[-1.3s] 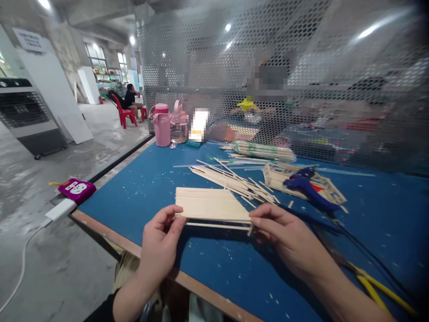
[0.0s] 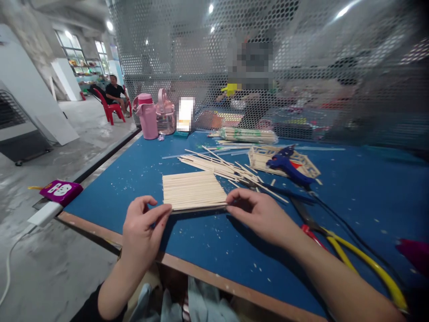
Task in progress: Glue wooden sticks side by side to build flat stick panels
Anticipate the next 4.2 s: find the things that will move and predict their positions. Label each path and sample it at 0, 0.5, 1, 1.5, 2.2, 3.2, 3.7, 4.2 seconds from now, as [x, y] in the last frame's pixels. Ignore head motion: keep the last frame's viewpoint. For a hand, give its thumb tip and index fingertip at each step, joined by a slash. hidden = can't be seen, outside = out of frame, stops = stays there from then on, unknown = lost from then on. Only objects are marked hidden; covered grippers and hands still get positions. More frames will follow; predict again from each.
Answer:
flat wooden stick panel with rails: [194, 192] [196, 192] [196, 192] [196, 192] [197, 192] [190, 184] stops
single wooden stick: [198, 207] [198, 199] [239, 227] [147, 199] [177, 205] [129, 193] [127, 200] [128, 200]
blue hot glue gun: [288, 166] [288, 166] [288, 166] [288, 166] [294, 158] [298, 186] [303, 215] [288, 208]
left hand: [166, 211]/[169, 205] [152, 206]/[158, 215] [183, 225]/[185, 204] [161, 204]/[165, 203] [173, 212]/[169, 210] [158, 191]/[155, 183] [158, 197]/[156, 187] [159, 198]/[156, 187]
right hand: [229, 206]/[228, 206] [232, 214]/[230, 186] [237, 227]/[233, 245] [274, 172]/[265, 160] [290, 165]/[290, 162] unknown

